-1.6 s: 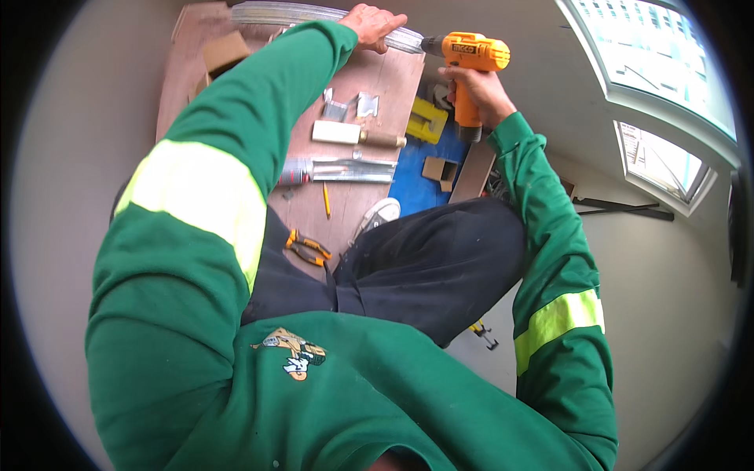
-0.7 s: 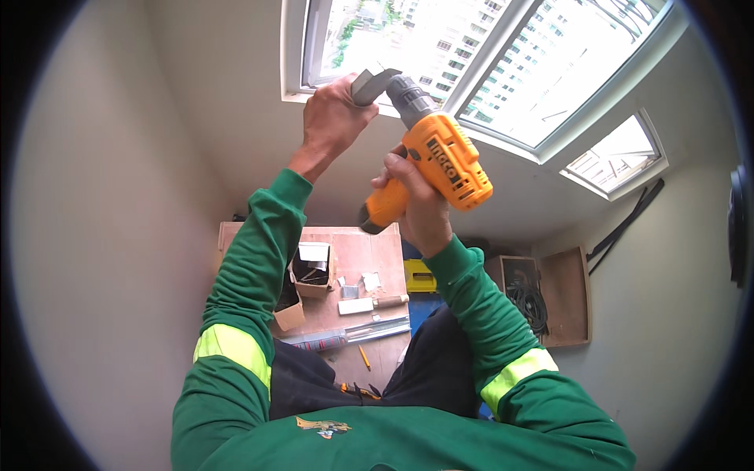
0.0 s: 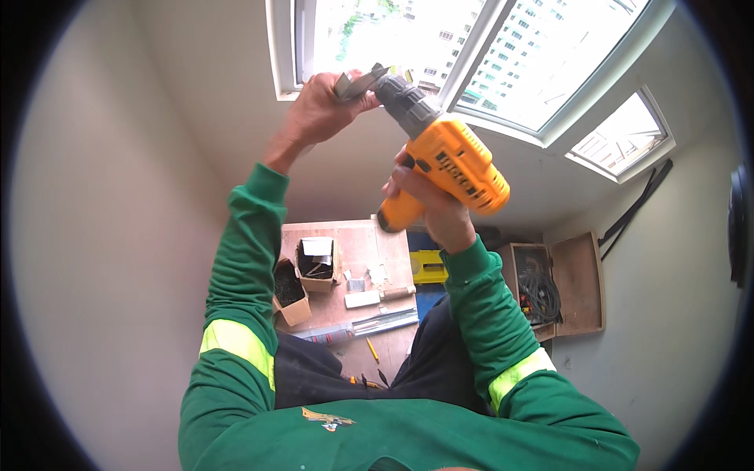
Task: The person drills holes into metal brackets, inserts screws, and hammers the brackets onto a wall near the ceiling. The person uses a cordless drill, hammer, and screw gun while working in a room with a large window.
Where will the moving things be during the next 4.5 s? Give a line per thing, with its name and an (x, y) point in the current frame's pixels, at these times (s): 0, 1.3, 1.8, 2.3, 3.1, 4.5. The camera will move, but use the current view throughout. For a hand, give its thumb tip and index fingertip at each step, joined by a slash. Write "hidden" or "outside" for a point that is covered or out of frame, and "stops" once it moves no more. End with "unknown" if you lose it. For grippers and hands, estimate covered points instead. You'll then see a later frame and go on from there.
orange cordless drill: (449, 162) (456, 168) (479, 166) (468, 160) (466, 154) (465, 153)
grey metal channel bracket: (353, 88) (358, 112) (363, 119) (376, 95) (371, 89) (361, 79)
left hand: (376, 99)/(372, 91) (399, 102)/(378, 109) (415, 96)/(397, 103) (401, 92)/(393, 94) (395, 83)/(381, 83) (389, 75)/(379, 80)
right hand: (400, 170)/(399, 157) (414, 166)/(431, 150) (428, 169)/(433, 149) (424, 167)/(424, 152) (455, 144)/(426, 146) (431, 163)/(416, 153)

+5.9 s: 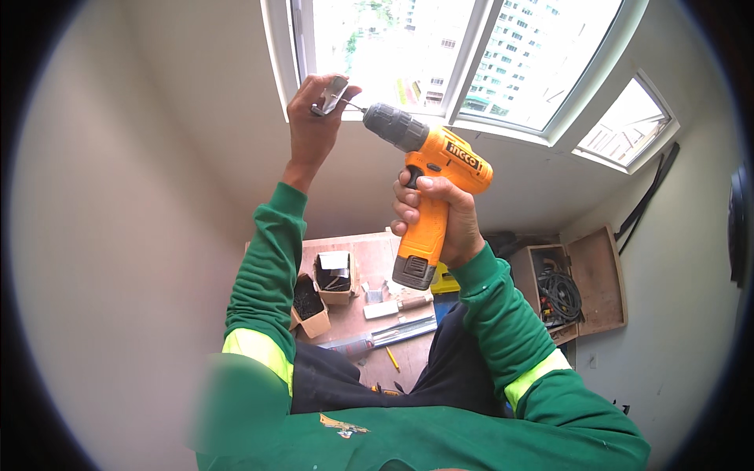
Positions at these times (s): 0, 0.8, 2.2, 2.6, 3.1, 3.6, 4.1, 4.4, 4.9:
orange cordless drill: (438, 162) (439, 176) (461, 149) (458, 162) (453, 163) (451, 164) (457, 158) (459, 163) (468, 166)
grey metal channel bracket: (330, 101) (320, 147) (352, 140) (351, 139) (364, 120) (356, 137) (355, 124) (357, 122) (330, 134)
left hand: (349, 90)/(346, 81) (368, 114)/(357, 115) (383, 101)/(372, 106) (381, 103)/(372, 106) (393, 110)/(386, 110) (388, 110)/(382, 112) (387, 106)/(380, 109) (388, 100)/(379, 104) (347, 76)/(341, 80)
right hand: (426, 182)/(405, 177) (402, 185)/(406, 175) (428, 163)/(429, 147) (422, 173)/(419, 154) (418, 178)/(414, 158) (415, 175)/(416, 155) (431, 159)/(422, 149) (424, 172)/(421, 157) (433, 171)/(429, 156)

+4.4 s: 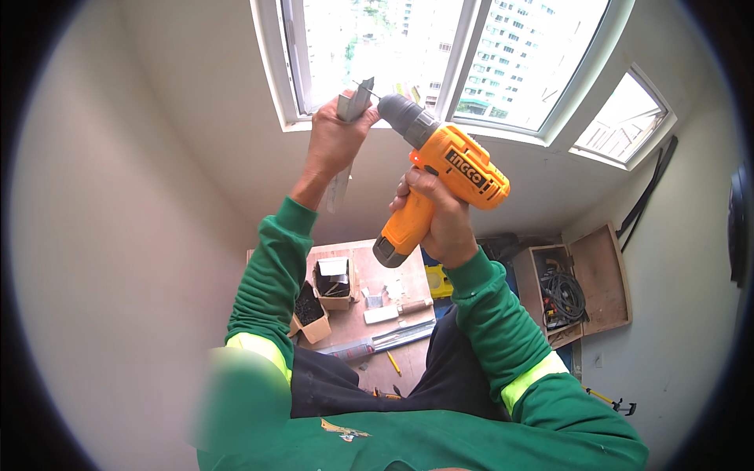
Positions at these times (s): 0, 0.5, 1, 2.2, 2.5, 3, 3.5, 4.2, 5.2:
orange cordless drill: (449, 166) (458, 168) (455, 167) (450, 168) (445, 172) (438, 175) (443, 172) (440, 166) (433, 177)
grey metal channel bracket: (349, 130) (322, 142) (330, 155) (351, 158) (333, 153) (329, 153) (330, 145) (330, 135) (345, 133)
left hand: (379, 106)/(370, 110) (336, 84)/(332, 89) (333, 89)/(333, 89) (377, 116)/(372, 115) (367, 113)/(356, 116) (361, 117)/(353, 116) (361, 109)/(352, 110) (357, 104)/(348, 106) (366, 117)/(361, 113)
right hand: (414, 176)/(411, 161) (422, 174)/(418, 159) (418, 173)/(415, 159) (409, 177)/(408, 166) (404, 179)/(403, 172) (394, 185)/(395, 174) (399, 180)/(398, 167) (414, 167)/(401, 159) (398, 183)/(391, 176)

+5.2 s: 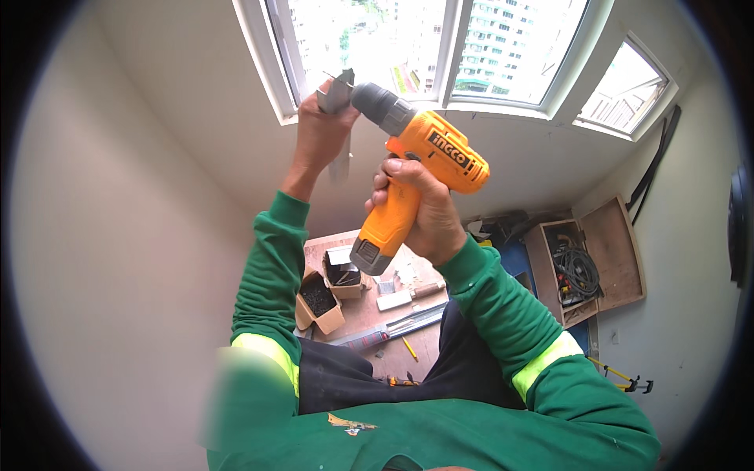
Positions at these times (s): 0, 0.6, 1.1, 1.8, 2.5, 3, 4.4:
orange cordless drill: (429, 152) (436, 147) (407, 169) (389, 195) (372, 203) (404, 157) (453, 141)
grey metal channel bracket: (338, 118) (338, 109) (328, 104) (254, 156) (244, 174) (307, 99) (302, 121)
left hand: (358, 99)/(352, 96) (364, 96)/(362, 88) (352, 86)/(343, 91) (314, 140)/(313, 127) (302, 148)/(302, 145) (334, 89)/(330, 81) (271, 63)/(273, 67)
right hand: (393, 161)/(386, 155) (391, 158)/(390, 151) (400, 162)/(377, 170) (394, 183)/(394, 161) (390, 188)/(390, 167) (381, 173)/(367, 167) (426, 146)/(419, 139)

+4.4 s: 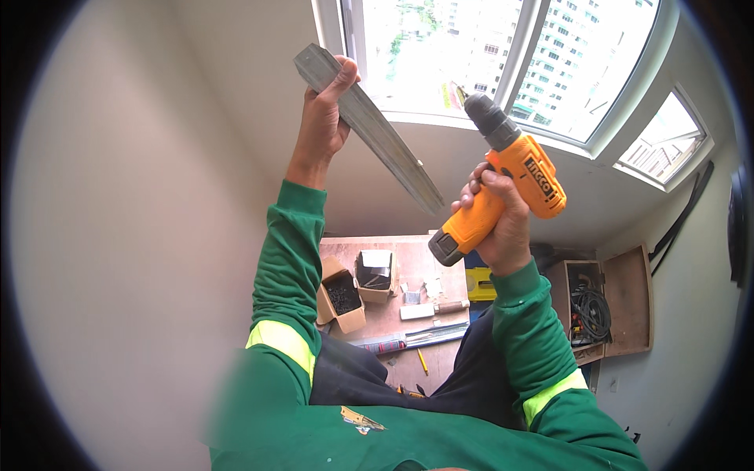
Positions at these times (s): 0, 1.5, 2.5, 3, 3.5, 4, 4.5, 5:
orange cordless drill: (518, 175) (509, 180) (511, 188) (477, 231) (429, 271) (414, 268) stops
grey metal channel bracket: (371, 125) (372, 128) (376, 142) (325, 187) (273, 239) (301, 315) (306, 319) (277, 260)
left hand: (351, 61)/(349, 65) (370, 72)/(368, 71) (390, 85)/(391, 75) unknown
right hand: (489, 174)/(483, 165) (499, 171)/(492, 165) (493, 174)/(489, 163) (490, 218)/(491, 203) (451, 272)/(444, 255) (450, 264)/(441, 251) (388, 282)/(391, 282) (386, 282)/(382, 280)

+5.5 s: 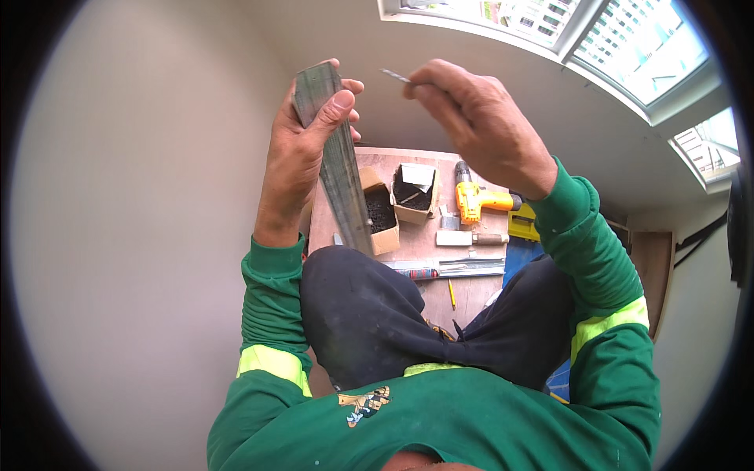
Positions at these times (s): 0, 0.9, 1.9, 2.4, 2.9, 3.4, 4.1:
grey metal channel bracket: (337, 159) (368, 173) (367, 158) (389, 110) (299, 183) (364, 138) (372, 185)
small silver rivet: (396, 77) (373, 99) (388, 143) (405, 114) (409, 118) (395, 121) (360, 109)
left hand: (350, 90)/(342, 71) (389, 115)/(386, 101) (390, 159)/(385, 143) (383, 135)/(374, 91) (352, 140)/(358, 93) (382, 135)/(366, 101) (292, 101)/(383, 124)
right hand: (426, 102)/(421, 95) (423, 134)/(400, 98) (427, 153)/(421, 146) (401, 119)/(388, 137) (421, 130)/(418, 133) (417, 129)/(407, 124) (386, 126)/(387, 116)

